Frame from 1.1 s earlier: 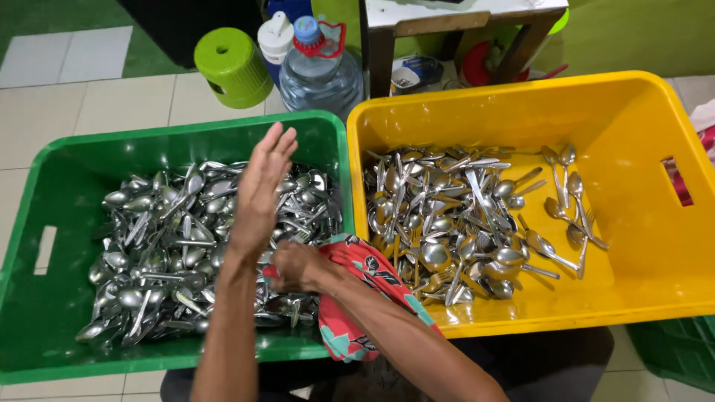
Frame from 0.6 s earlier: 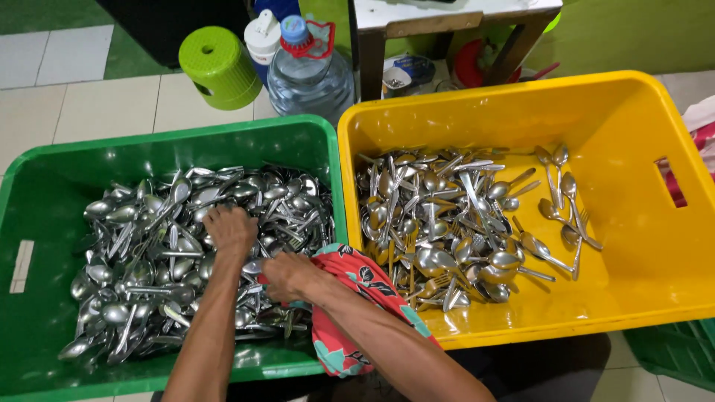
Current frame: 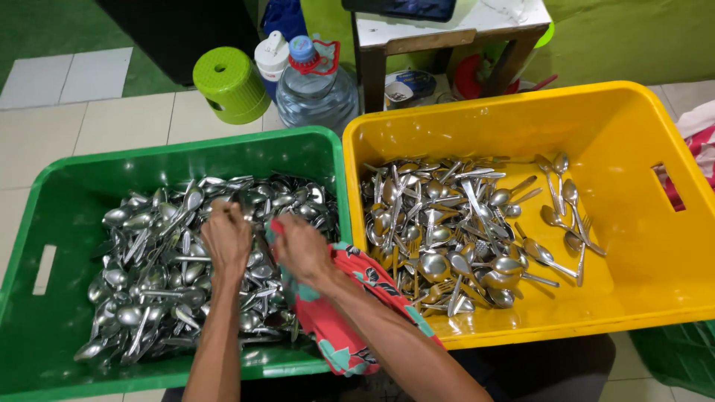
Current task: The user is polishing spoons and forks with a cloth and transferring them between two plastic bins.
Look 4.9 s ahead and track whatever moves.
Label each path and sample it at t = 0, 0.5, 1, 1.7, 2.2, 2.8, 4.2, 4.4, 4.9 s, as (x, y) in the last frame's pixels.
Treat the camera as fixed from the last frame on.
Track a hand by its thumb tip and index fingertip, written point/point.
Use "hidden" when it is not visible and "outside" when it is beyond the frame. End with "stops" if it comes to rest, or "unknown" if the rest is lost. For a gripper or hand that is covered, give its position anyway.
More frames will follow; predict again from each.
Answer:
small bunch of metal spoons: (231, 210) (280, 235) (275, 237) (273, 225) (275, 227) (281, 230) (261, 221) (278, 227) (238, 237)
left hand: (237, 208)/(241, 213) (278, 230)/(286, 221) (274, 246)/(286, 249) (271, 243)/(276, 243) (272, 244)/(280, 249) (279, 243)/(281, 247) (240, 206)/(267, 194) (263, 213)/(287, 210) (205, 226)/(227, 227)
right hand: (277, 243)/(276, 234) (294, 219)/(298, 208) (287, 226)/(284, 224) (304, 205)/(302, 196) (287, 214)/(277, 201) (291, 197)/(286, 189) (280, 226)/(279, 241) (282, 242)/(287, 252) (274, 258)/(283, 274)

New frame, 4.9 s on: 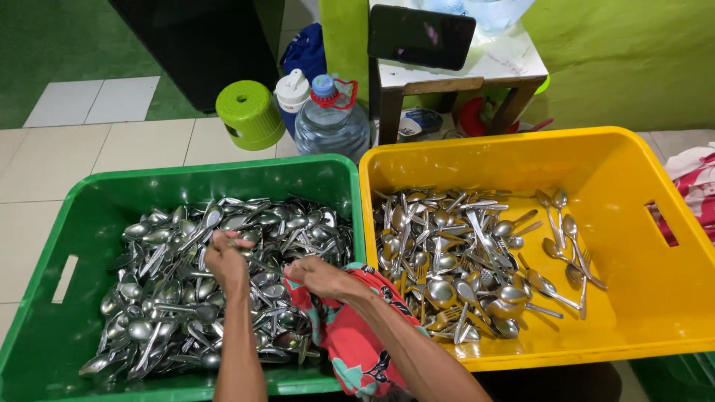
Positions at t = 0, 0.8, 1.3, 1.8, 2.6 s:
small bunch of metal spoons: (250, 247) (285, 253) (276, 249) (300, 254) (244, 257)
left hand: (219, 235)/(240, 237) (280, 274)/(296, 281) (278, 278)/(285, 266) (290, 273)/(299, 271) (215, 228)/(242, 219)
right hand: (286, 268)/(295, 284) (286, 248)/(287, 246) (286, 243)/(283, 228) (300, 240)/(303, 241) (279, 283)/(289, 295)

